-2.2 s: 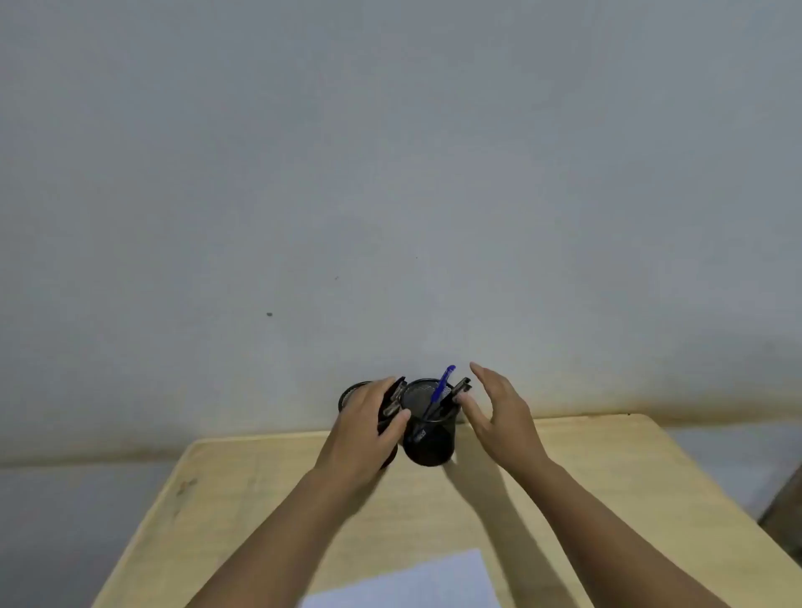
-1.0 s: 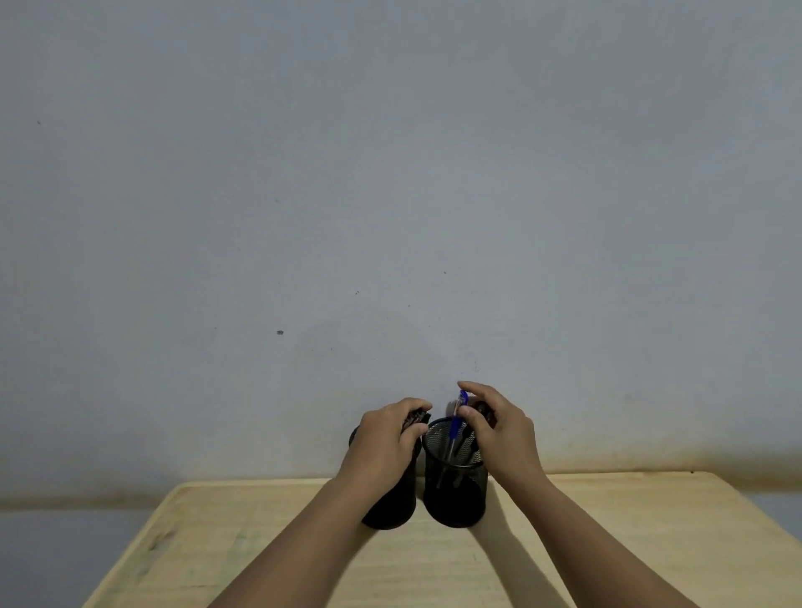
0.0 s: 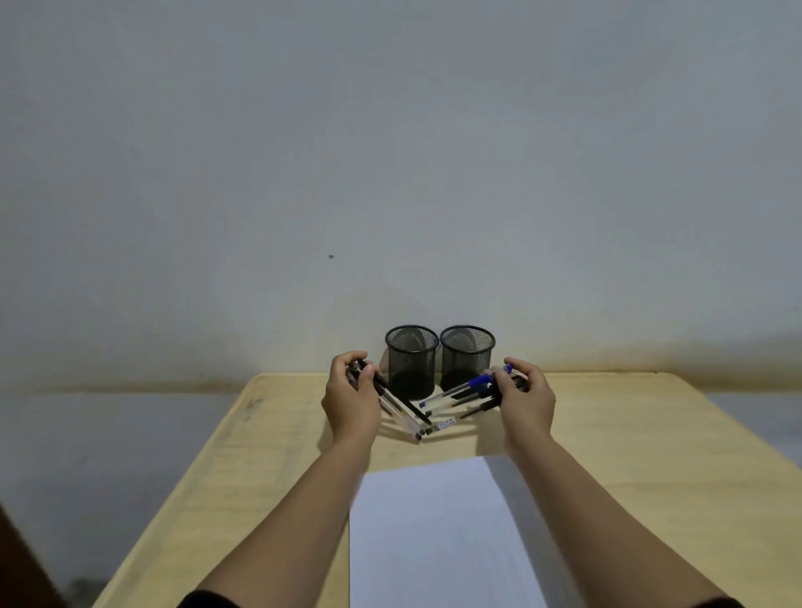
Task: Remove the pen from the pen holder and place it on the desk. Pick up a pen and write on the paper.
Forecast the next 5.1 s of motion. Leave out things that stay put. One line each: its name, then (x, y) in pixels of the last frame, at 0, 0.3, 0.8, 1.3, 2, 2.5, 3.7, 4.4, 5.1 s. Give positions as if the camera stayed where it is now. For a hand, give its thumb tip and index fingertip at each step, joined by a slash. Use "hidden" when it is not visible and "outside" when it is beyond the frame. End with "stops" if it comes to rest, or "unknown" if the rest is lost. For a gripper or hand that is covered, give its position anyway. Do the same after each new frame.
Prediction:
clear gel pen with black grip: (392, 414) (392, 428) (395, 440) (391, 453) (351, 450) (381, 394) (472, 428) (507, 476) (468, 525)
smoky gel pen with black grip: (464, 415) (469, 428) (461, 440) (450, 450) (468, 449) stops
clear gel pen with black grip: (390, 401) (391, 417) (396, 430) (396, 430) (388, 431) stops
solid black pen: (393, 392) (394, 404) (402, 419) (405, 420) (394, 423) stops
clear pen with blue cap: (466, 385) (465, 393) (448, 403) (443, 408) (448, 421) stops
black gel pen with barcode label: (464, 400) (469, 408) (451, 414) (443, 416) (458, 430) stops
white sheet of paper: (451, 545) (451, 545) (451, 545) (451, 545) (451, 545) (451, 545) (451, 545) (566, 585) (564, 603)
left hand: (367, 365)/(368, 356) (361, 385)/(354, 381) (370, 399)/(363, 395) (371, 409)/(371, 395) (317, 445)/(324, 439) (335, 418)/(343, 421) (343, 450)/(351, 434) (410, 577)/(414, 558) (401, 573)/(410, 570)
right hand: (494, 367)/(500, 360) (496, 385)/(501, 383) (485, 388)/(487, 387) (460, 406)/(461, 401) (361, 443)/(362, 444) (378, 391)/(382, 393) (439, 417)/(428, 430) (462, 486)/(462, 493) (431, 550)/(422, 566)

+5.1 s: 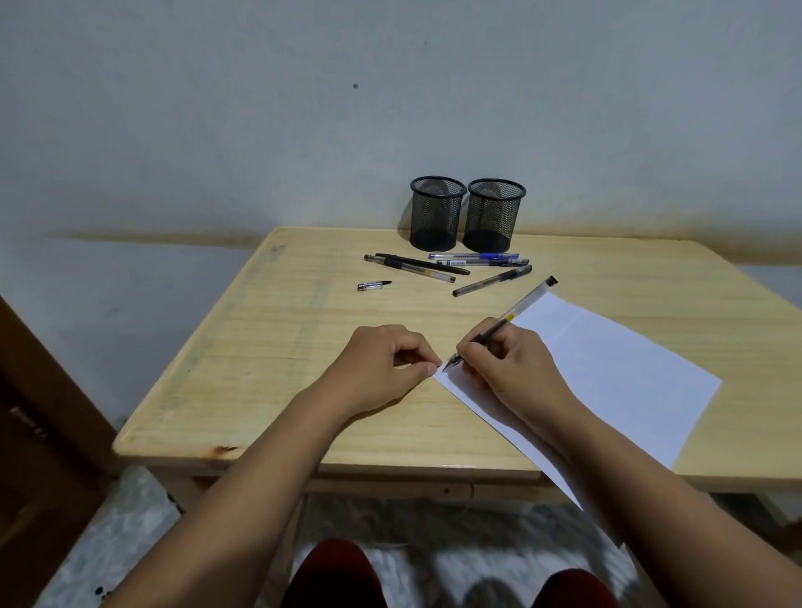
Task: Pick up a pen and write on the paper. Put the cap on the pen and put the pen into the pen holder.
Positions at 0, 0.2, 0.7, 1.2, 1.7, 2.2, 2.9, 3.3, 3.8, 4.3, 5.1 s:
clear gel pen with black grip: (501, 322) (495, 326) (500, 325) (501, 324) (502, 323) (504, 321) (493, 277) (469, 269) (472, 254) (474, 233) (505, 234)
clear pen cap with black clip: (373, 285) (373, 285) (373, 285) (373, 285) (373, 285) (373, 285) (376, 283) (374, 281) (377, 283) (412, 255) (433, 254)
left hand: (435, 364)/(442, 362) (435, 364)/(440, 364) (436, 365)/(446, 362) (435, 365)/(447, 362) (436, 365)/(446, 362) (435, 364)/(447, 362) (371, 290)/(373, 277) (364, 279)/(360, 280) (373, 282)/(374, 279) (412, 265)/(413, 254) (450, 259)/(450, 235)
right hand: (464, 343)/(455, 355) (459, 346)/(451, 361) (464, 347)/(454, 360) (467, 345)/(457, 358) (469, 344)/(461, 357) (472, 342)/(464, 355) (460, 282)/(456, 299) (439, 274)/(434, 285) (444, 260)/(439, 268) (439, 234)/(441, 239) (468, 236)/(460, 245)

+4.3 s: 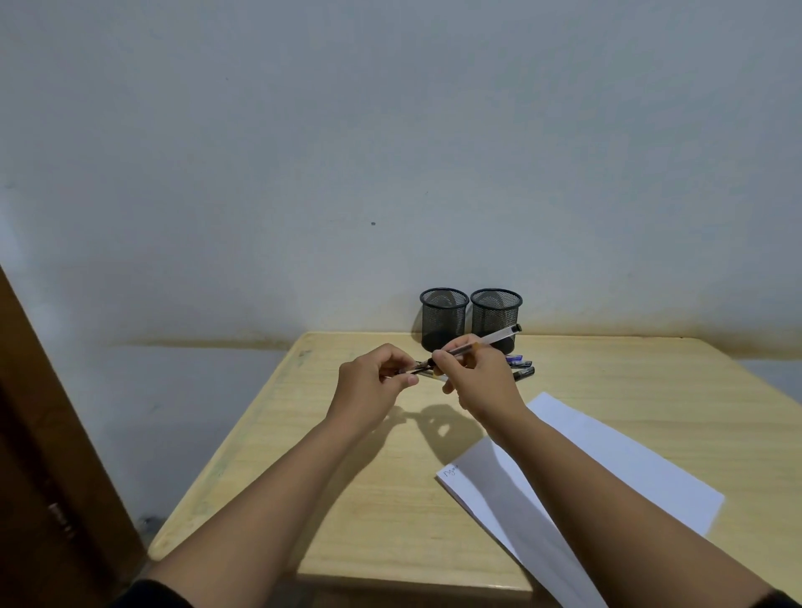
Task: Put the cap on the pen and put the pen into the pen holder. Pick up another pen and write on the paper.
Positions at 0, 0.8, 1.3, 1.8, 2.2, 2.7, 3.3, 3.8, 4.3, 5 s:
clear gel pen with black grip: (467, 349) (491, 351) (453, 384) (455, 323) (473, 279) (465, 260) (443, 312) (450, 309) stops
smoky gel pen with black grip: (499, 382) (499, 382) (499, 382) (499, 382) (499, 382) (499, 382) (499, 382) (499, 382) (499, 382) (503, 365)
clear pen cap with black clip: (415, 369) (431, 371) hidden hidden hidden hidden hidden hidden hidden hidden
left hand: (415, 376)/(415, 368) (446, 375)/(446, 352) (444, 337)/(450, 307) (418, 324)/(420, 339) (430, 293)/(412, 278) (440, 278)/(420, 262) (442, 297)/(429, 298) (443, 296)/(426, 294) (485, 366)/(469, 358) (481, 368)/(495, 363)
right hand: (436, 352)/(438, 355) (460, 354)/(454, 362) (434, 398)/(442, 411) (481, 316)/(488, 318) (480, 243)/(487, 251) (465, 231)/(472, 236) (450, 271)/(455, 270) (465, 290)/(466, 282) (513, 354)/(509, 341) (517, 367)/(510, 364)

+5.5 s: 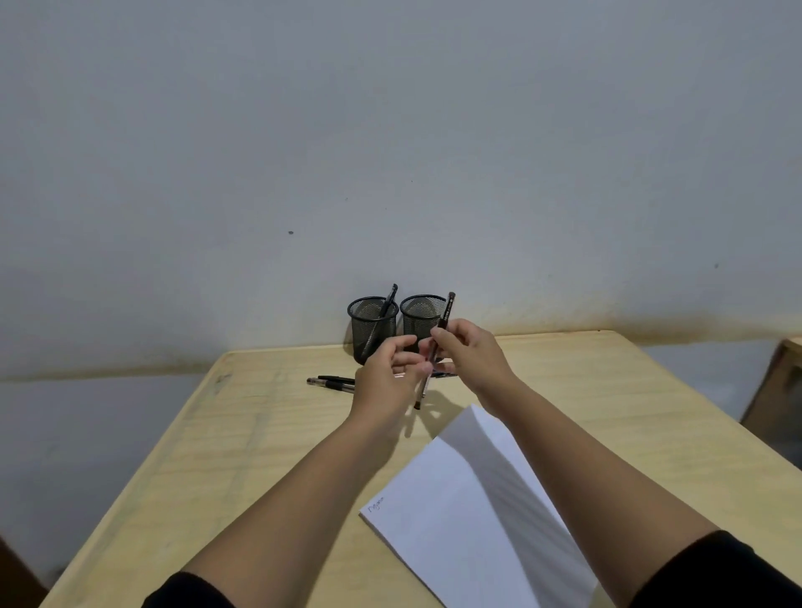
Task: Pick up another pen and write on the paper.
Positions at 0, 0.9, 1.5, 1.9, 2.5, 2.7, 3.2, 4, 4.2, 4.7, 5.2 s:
smoky gel pen with black grip: (435, 351) (379, 359) (489, 359) (447, 383) (449, 403) (450, 426) (439, 449) stops
clear pen cap with black clip: hidden (324, 366) (259, 368) (356, 423) (361, 457) stops
left hand: (426, 356)/(418, 332) (332, 361)/(334, 359) (257, 369)/(265, 364) (346, 418)/(356, 417) (355, 448)/(363, 438) (370, 484)/(378, 473) (373, 501)/(381, 493) stops
right hand: (433, 331)/(433, 342) (398, 356)/(395, 352) (460, 346)/(459, 356) (424, 376)/(413, 377) (429, 393)/(416, 402) (418, 433)/(412, 433) (407, 464)/(403, 476) (404, 477)/(402, 488) (408, 475)/(404, 487) stops

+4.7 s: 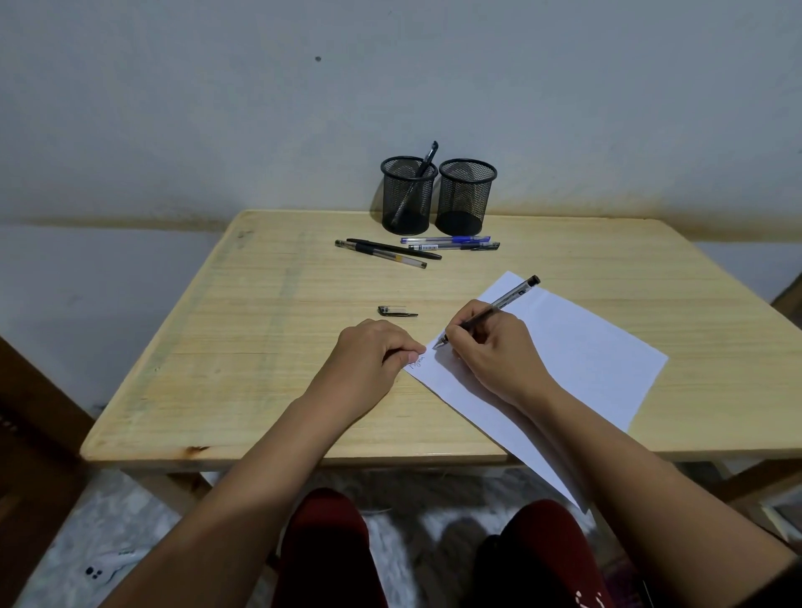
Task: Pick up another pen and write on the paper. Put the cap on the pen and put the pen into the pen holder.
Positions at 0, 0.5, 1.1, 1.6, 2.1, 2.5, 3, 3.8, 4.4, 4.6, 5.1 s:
smoky gel pen with black grip: (487, 312) (488, 310) (504, 284) (486, 274) (478, 268) (477, 264) (435, 272) (477, 210) (647, 209) (726, 231) outside
clear pen cap with black clip: (397, 311) (397, 311) (398, 315) (410, 305) (416, 282) (417, 284) hidden hidden hidden hidden hidden
left hand: (413, 349)/(424, 346) (413, 349)/(424, 345) (395, 310)/(407, 301) (397, 295)/(406, 294) (407, 278)/(423, 276) (410, 276)/(424, 274) (443, 209)/(451, 161) (435, 208)/(432, 222) (525, 185)/(506, 155) (601, 189)/(578, 161) outside
right hand: (452, 328)/(447, 340) (454, 327)/(450, 337) (472, 288)/(459, 292) (459, 272)/(453, 279) (448, 264)/(444, 270) (448, 262)/(443, 267) (418, 268)/(418, 281) (493, 184)/(507, 190) (625, 175)/(644, 182) (716, 194)/(744, 195) outside

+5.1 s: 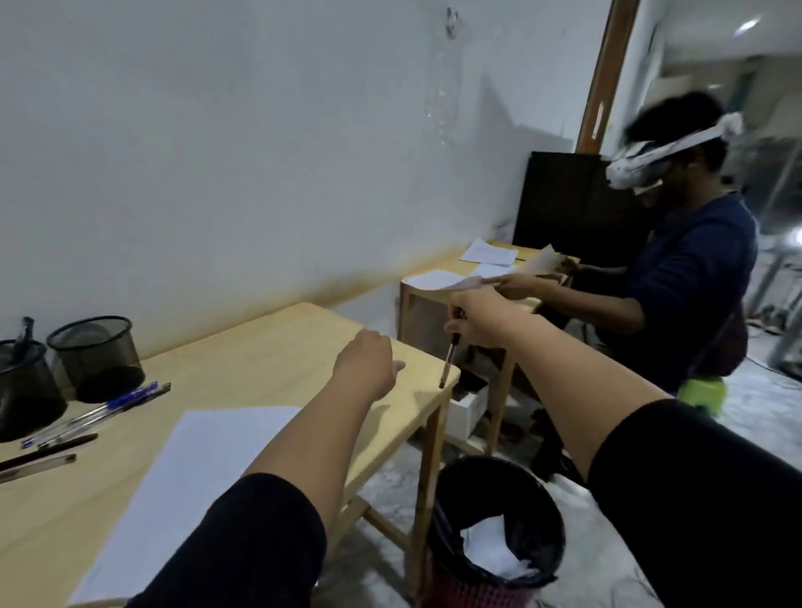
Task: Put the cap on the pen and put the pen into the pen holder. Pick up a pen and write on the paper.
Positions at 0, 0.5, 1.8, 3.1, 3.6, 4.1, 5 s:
smoky gel pen with black grip: (451, 350) (523, 392) (522, 537) hidden hidden hidden hidden
clear gel pen with black grip: (31, 469) (31, 469) (31, 469) (24, 483) (66, 389) (209, 331) (179, 453)
clear pen cap with black clip: hidden hidden hidden hidden outside outside (26, 533)
left hand: (402, 356)/(382, 340) (455, 376)/(442, 354) (361, 319)/(337, 306) outside outside outside (94, 572)/(104, 555)
right hand: (447, 322)/(454, 321) (518, 374)/(523, 376) (422, 323)/(429, 308) (30, 458)/(35, 461) outside (171, 333)/(167, 352) (123, 508)/(123, 527)

